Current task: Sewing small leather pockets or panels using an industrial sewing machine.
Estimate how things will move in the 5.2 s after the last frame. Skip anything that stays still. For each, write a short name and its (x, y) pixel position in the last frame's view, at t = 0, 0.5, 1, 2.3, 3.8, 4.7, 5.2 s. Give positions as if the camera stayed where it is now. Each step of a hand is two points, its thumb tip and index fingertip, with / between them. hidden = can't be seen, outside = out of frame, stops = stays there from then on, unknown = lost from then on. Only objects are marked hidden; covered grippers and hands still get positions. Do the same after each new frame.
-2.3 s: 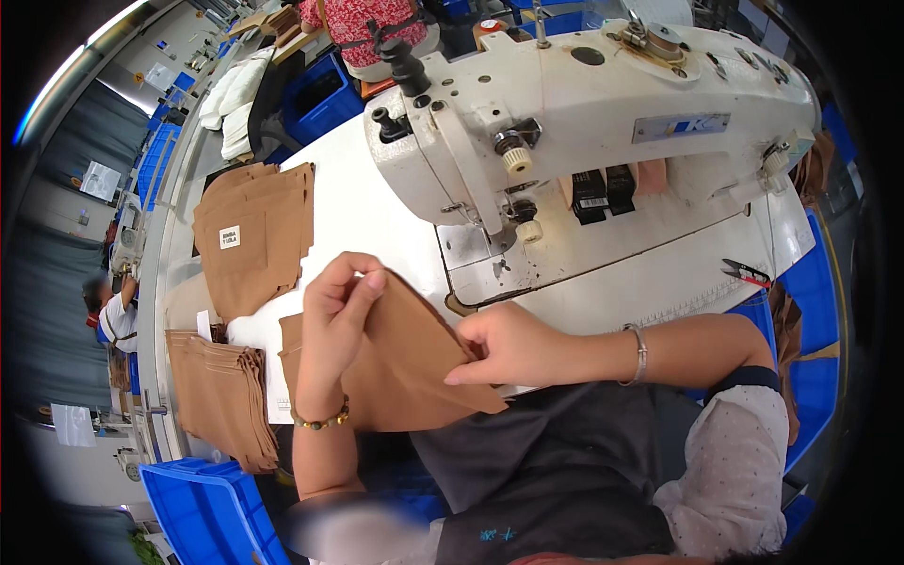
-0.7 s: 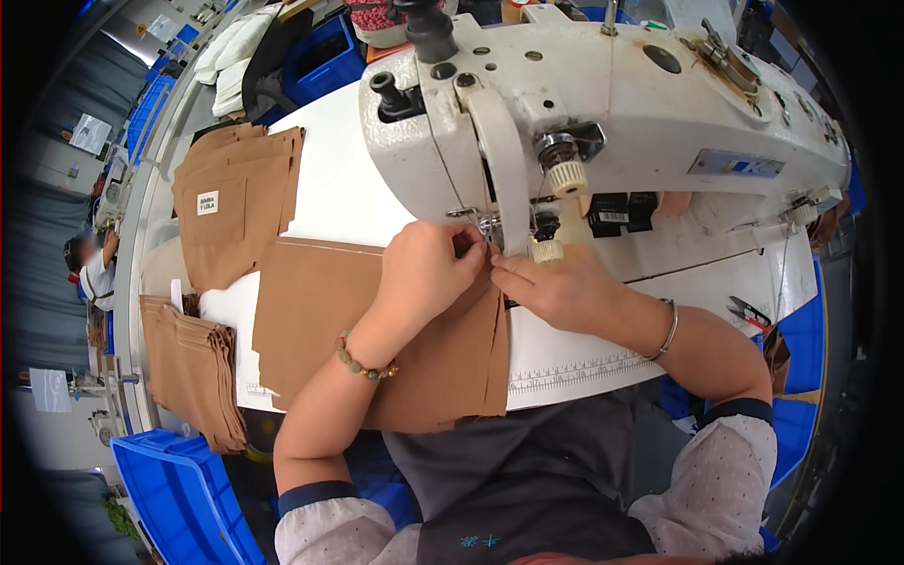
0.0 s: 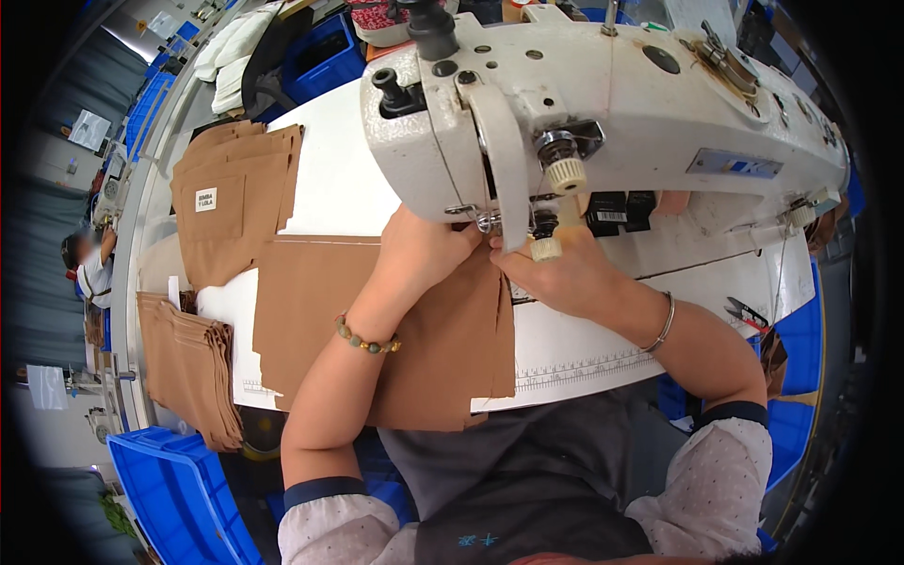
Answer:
brown fabric panels (layered pair): (393, 333) (397, 332) (403, 338) (411, 335) (374, 323) stops
black barcode label: hidden hidden hidden hidden (478, 327) (510, 322) (494, 275)
left hand: (485, 224)/(477, 203) (478, 223)/(469, 203) (433, 255)/(415, 244) (446, 230)/(433, 214) (480, 324)/(499, 310) (506, 334)/(523, 323) (467, 287)/(478, 235)
right hand: (516, 268)/(499, 256) (515, 268)/(517, 264) (512, 322)/(499, 309) (512, 298)/(515, 293) (583, 293)/(592, 289) (563, 361)/(561, 352) (505, 286)/(504, 272)

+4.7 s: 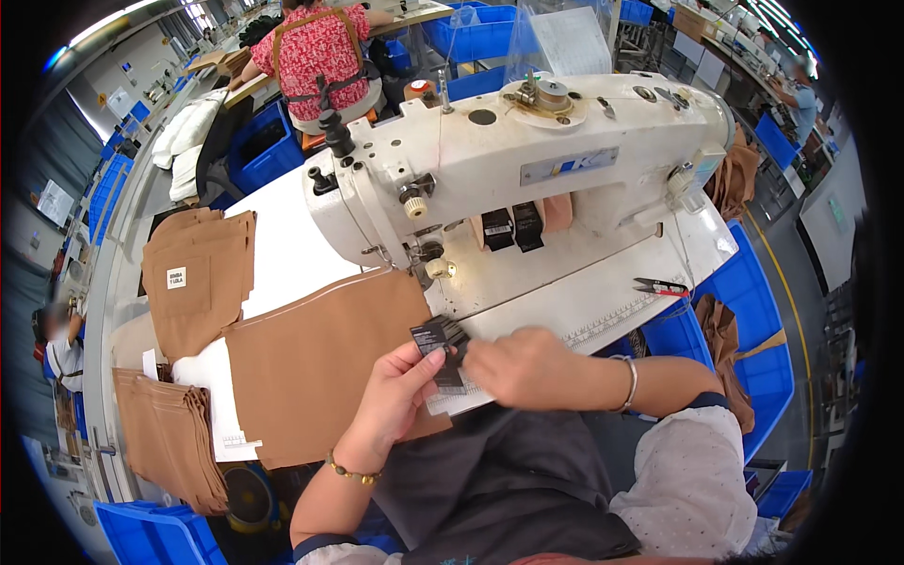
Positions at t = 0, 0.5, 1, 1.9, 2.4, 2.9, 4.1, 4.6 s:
brown fabric panels (layered pair): (328, 362) (325, 364) (331, 364) (331, 364) (349, 378) (329, 361) (338, 371) (336, 372)
black barcode label: (439, 345) (421, 311) (414, 309) (410, 316) (366, 341) (464, 449) (402, 329) (403, 329)
left hand: (437, 353)/(451, 344) (402, 327)/(401, 282) (404, 322)/(397, 311) (411, 315)/(400, 305) (370, 339)/(360, 336) (492, 461)/(487, 456) (403, 326)/(395, 325) (405, 324)/(396, 324)
right hand: (493, 368)/(488, 360) (431, 319)/(428, 308) (444, 308)/(442, 301) (442, 316)/(444, 309) (455, 386)/(442, 377) (422, 384)/(422, 374) (465, 382)/(447, 360) (461, 374)/(467, 366)

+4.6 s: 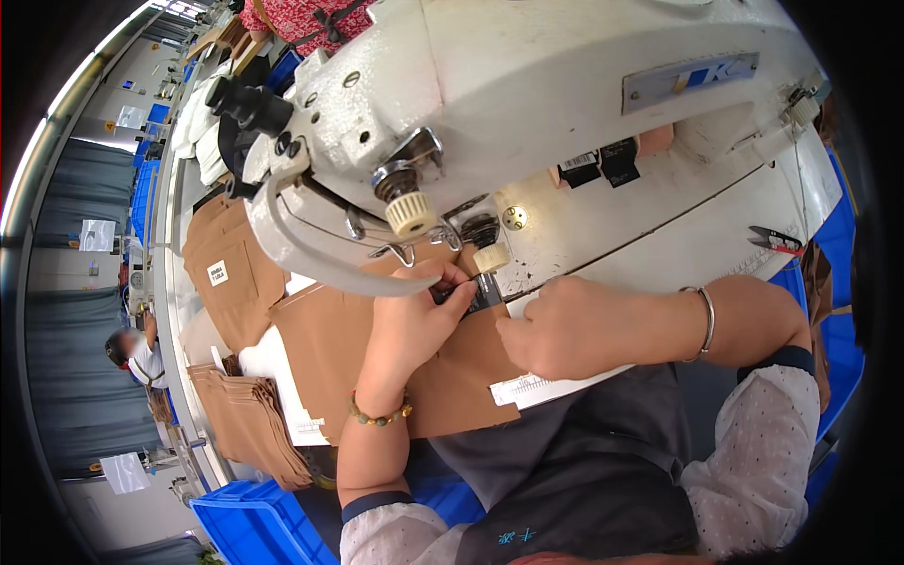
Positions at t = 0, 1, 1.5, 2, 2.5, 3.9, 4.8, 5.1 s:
brown fabric panels (layered pair): (395, 353) (381, 351) (399, 351) (393, 355) (378, 344) (383, 336) (371, 312) (368, 314)
black barcode label: (469, 292) (465, 291) (449, 300) (449, 300) hidden hidden hidden hidden
left hand: (471, 286)/(460, 285) (469, 283)/(458, 282) (387, 284)/(358, 282) (347, 280)/(335, 285) (469, 357)/(469, 327) (489, 329)/(497, 292) (468, 327)/(474, 301) (473, 324)/(488, 309)
right hand: (541, 347)/(548, 337) (519, 304)/(521, 300) (513, 305)/(510, 292) (514, 304)/(521, 296) (525, 309)/(516, 300) (522, 288)/(502, 282) (520, 267)/(529, 267) (525, 296)/(521, 295)

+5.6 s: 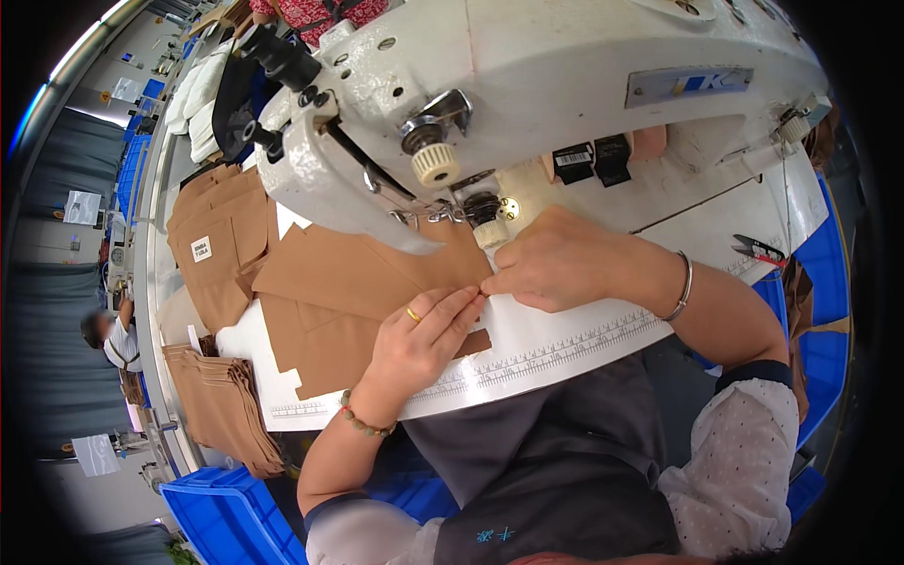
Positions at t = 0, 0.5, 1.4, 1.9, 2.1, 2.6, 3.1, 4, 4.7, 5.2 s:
brown fabric panels (layered pair): (356, 297) (354, 299) (315, 273) (372, 296) (391, 330) (391, 337) (403, 352) (415, 353) (413, 332) (421, 337)
left hand: (464, 326)/(475, 297) (460, 316)/(469, 300) (436, 233)/(435, 229) (355, 271)/(331, 257) (369, 325)/(347, 336) (402, 365)/(374, 358) (437, 274)/(438, 260) (449, 272)/(463, 241) (509, 419)/(507, 390) (503, 439)/(515, 435)
right hand: (519, 292)/(503, 290) (525, 298)/(494, 294) (500, 249)/(514, 239) (481, 354)/(441, 334) (480, 362)/(437, 325) (474, 343)/(466, 315) (487, 319)/(486, 312) (501, 298)/(504, 294) (534, 417)/(548, 413) (526, 426)/(522, 420)

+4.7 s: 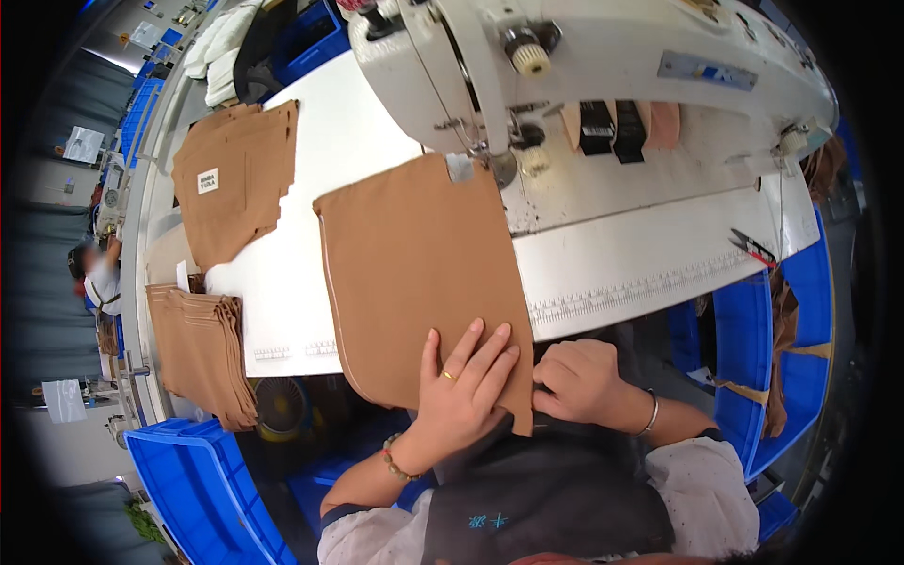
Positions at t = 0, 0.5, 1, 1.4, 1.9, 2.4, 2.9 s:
brown fabric panels (layered pair): (421, 280) (428, 287) (433, 291) (434, 290) (427, 298) (427, 288) (420, 262)
left hand: (506, 380)/(509, 349) (499, 401)/(512, 396) (499, 406)/(516, 399) (498, 417)/(512, 404) (331, 380)/(354, 376) (349, 367)/(353, 384) (334, 317)/(331, 335)
right hand: (532, 380)/(548, 374) (522, 391)/(517, 385) (538, 419)/(534, 425) (547, 415)/(551, 403) (540, 420)/(552, 417) (547, 397)/(557, 391) (545, 355)/(543, 348)

